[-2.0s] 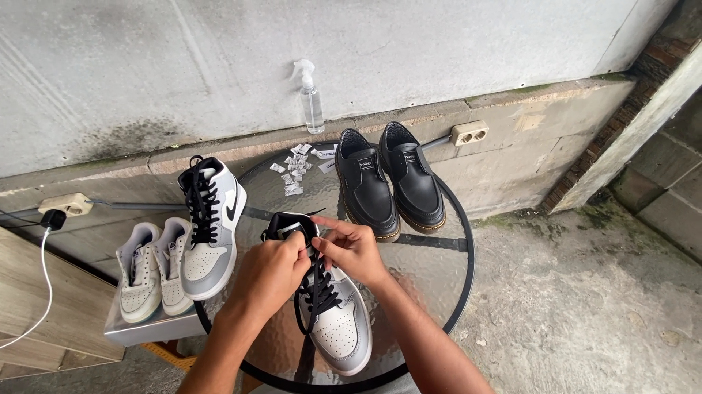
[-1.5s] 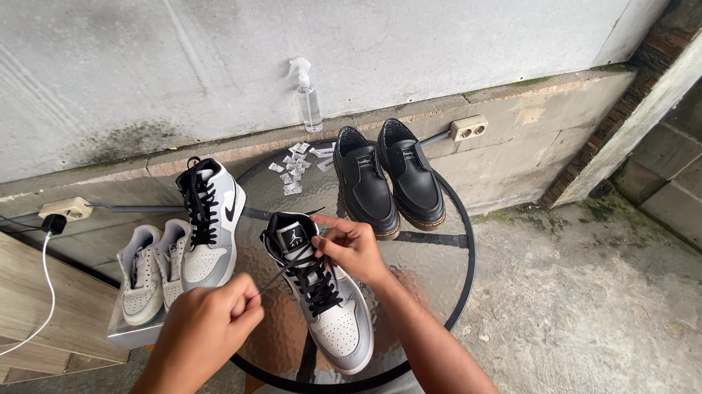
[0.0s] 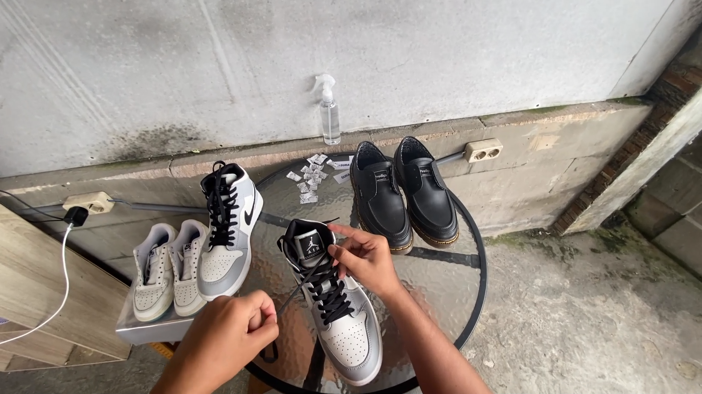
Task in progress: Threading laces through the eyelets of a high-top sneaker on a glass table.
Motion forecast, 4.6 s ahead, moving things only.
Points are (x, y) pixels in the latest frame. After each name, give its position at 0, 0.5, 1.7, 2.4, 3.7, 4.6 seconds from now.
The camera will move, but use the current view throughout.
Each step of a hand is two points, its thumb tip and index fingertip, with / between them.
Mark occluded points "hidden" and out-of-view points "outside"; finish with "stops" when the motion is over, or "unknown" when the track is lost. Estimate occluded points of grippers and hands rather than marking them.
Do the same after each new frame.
black shoelace: (316, 287) (331, 296) (332, 296) (329, 301) (335, 293) (331, 291)
left hand: (274, 324)/(269, 329) (325, 252)/(315, 257) (322, 268)/(321, 270) (325, 285)/(317, 292) (331, 256)/(328, 259) (331, 249)/(335, 253)
right hand: (330, 248)/(327, 228) (330, 249)/(328, 227) (335, 255)/(335, 252) (342, 263)/(341, 253) (336, 257)/(339, 252) (338, 252)/(341, 252)

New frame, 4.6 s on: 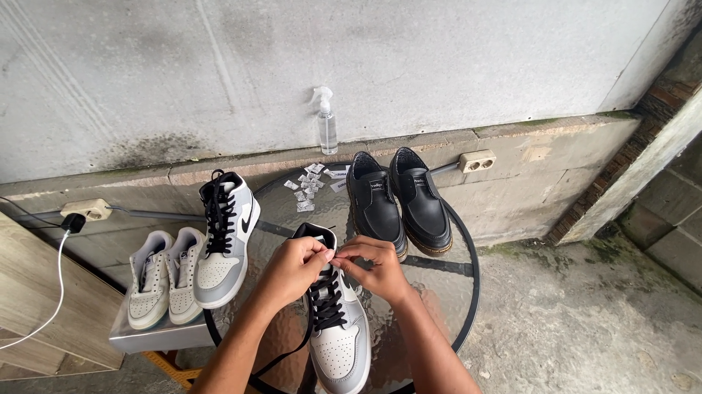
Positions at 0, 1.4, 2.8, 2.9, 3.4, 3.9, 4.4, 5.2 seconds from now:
grey and white high-top sneaker: (331, 314) (333, 316) (333, 317) (334, 317) (334, 315) (330, 313) (323, 304) (320, 305)
black shoelace: (326, 295) (329, 299) (329, 299) (330, 299) (324, 287) (318, 286) (305, 239) (294, 262)
left hand: (327, 255)/(331, 259) (330, 262)/(330, 261) (328, 266)/(327, 268) (327, 268)/(326, 271) (301, 276)/(302, 281) (317, 228)/(308, 243) (286, 225)/(285, 243) (248, 253)/(248, 265)
right hand: (334, 257)/(336, 258) (344, 257)/(343, 252) (349, 253)/(334, 249) (349, 253)/(335, 250) (349, 251)/(334, 249) (317, 244)/(317, 247) (315, 232)/(315, 246) (308, 258)/(306, 248)

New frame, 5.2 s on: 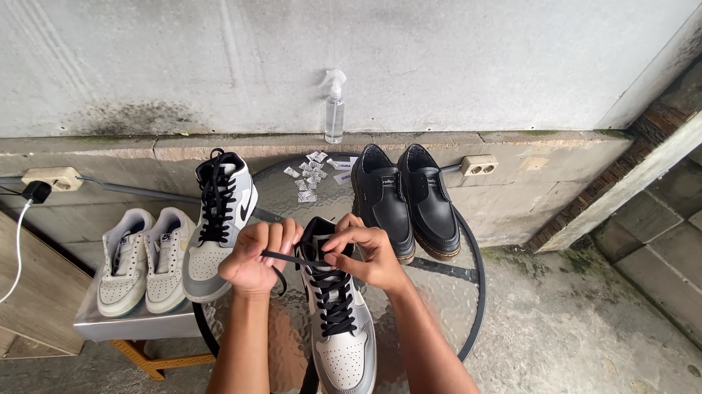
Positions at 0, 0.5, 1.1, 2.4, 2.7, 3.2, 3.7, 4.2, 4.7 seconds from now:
black shoelace: (310, 263) (335, 283) (334, 285) (304, 273) (290, 275) (284, 266) (292, 265) (296, 280) (301, 290)
left hand: (261, 250)/(258, 262) (333, 269)/(329, 246) (336, 280)/(330, 262) (262, 277)/(258, 267) (227, 284)/(220, 275) (179, 272)/(173, 264) (166, 275)/(161, 268) (197, 269)/(191, 267) (222, 268)/(214, 270)
right hand: (325, 259)/(325, 248) (329, 250)/(329, 240) (330, 265)/(330, 252) (331, 274)/(332, 261) (340, 267)/(330, 263) (339, 261)/(327, 258) (342, 257)/(331, 257) (338, 256)/(332, 258) (329, 272)/(330, 263)

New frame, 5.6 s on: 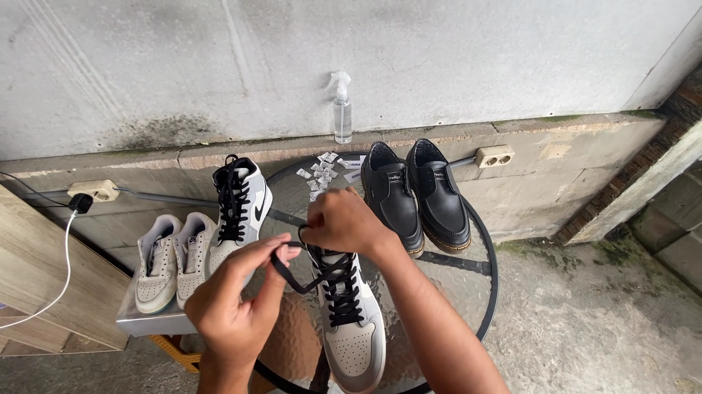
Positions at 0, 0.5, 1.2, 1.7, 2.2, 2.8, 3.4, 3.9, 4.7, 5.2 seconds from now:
black shoelace: (307, 288) (347, 302) (314, 274) (309, 275) (311, 275) (310, 269) (296, 291) (307, 289) stops
left hand: (284, 254)/(279, 244) (357, 262)/(359, 254) (273, 202)/(276, 199) (265, 214)/(272, 205) (258, 200)/(257, 197) (250, 198)/(251, 191) (274, 254)/(262, 248) (305, 270)/(294, 257) (305, 268)/(303, 257) (299, 274)/(302, 269)
right hand: (306, 232)/(323, 239) (250, 257)/(268, 262) (330, 242)/(320, 241) (271, 317)/(277, 316) (319, 332)/(318, 329) outside/(336, 383) (315, 269)/(324, 265) (323, 273)/(325, 269) stops

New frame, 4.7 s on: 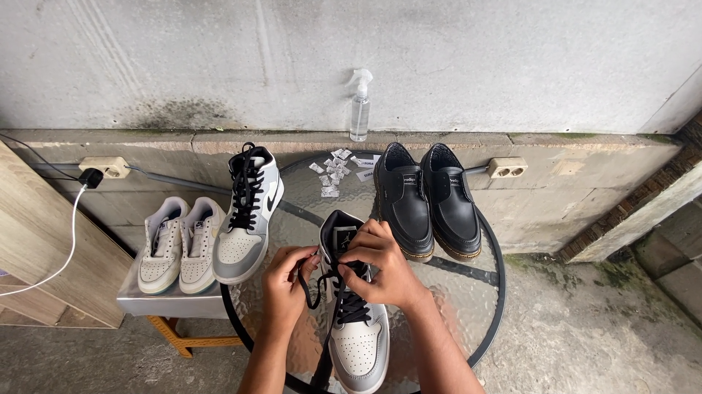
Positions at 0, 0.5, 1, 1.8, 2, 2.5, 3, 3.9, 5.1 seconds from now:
black shoelace: (321, 282) (318, 285) (314, 287) (320, 284) (320, 283) (324, 283) (324, 282) (328, 284) (336, 279)
left hand: (317, 260)/(316, 248) (312, 265)/(315, 260) (314, 260)/(306, 251) (322, 252)/(325, 237) (323, 249)/(328, 234) (326, 249)/(336, 242) (329, 250)/(339, 245) (328, 253)/(338, 244) (328, 257)/(336, 244)
right hand: (340, 267)/(340, 264) (340, 267)/(339, 264) (339, 269)/(342, 268) (339, 251)/(332, 242) (336, 249)/(333, 247) (336, 251)/(337, 251) (341, 251)/(343, 249) (337, 251)/(339, 249) (363, 240)/(366, 242)

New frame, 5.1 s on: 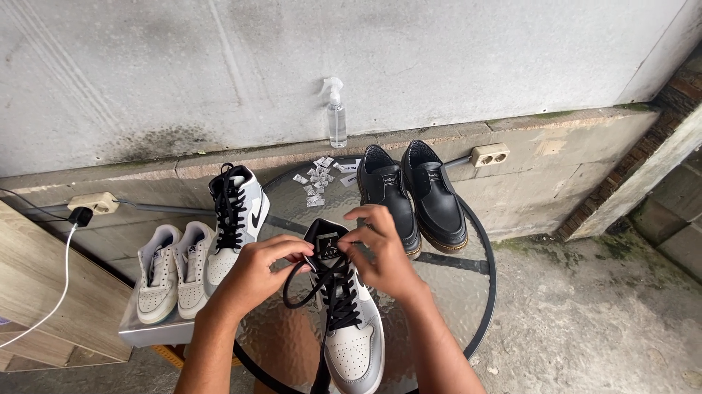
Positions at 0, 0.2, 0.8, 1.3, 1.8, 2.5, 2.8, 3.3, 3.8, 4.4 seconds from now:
black shoelace: (317, 286) (318, 284) (321, 286) (328, 284) (333, 284) (335, 284) (335, 285) (340, 285) (342, 293) (340, 293)
left hand: (308, 266)/(314, 252) (308, 266)/(314, 252) (307, 266)/(315, 250) (306, 267)/(315, 249) (307, 269)/(315, 250) (309, 265)/(317, 253) (306, 263)/(317, 256) (321, 264)/(321, 257) (320, 270)/(314, 266) (312, 267)/(312, 265)
right hand: (340, 245)/(343, 246) (355, 230)/(356, 230) (326, 249)/(329, 250) (321, 257)/(319, 244) (349, 231)/(349, 233) (325, 248)/(328, 251) (328, 244)/(328, 246) (335, 242)/(332, 241) (317, 253)/(311, 242) (316, 254)/(316, 251)

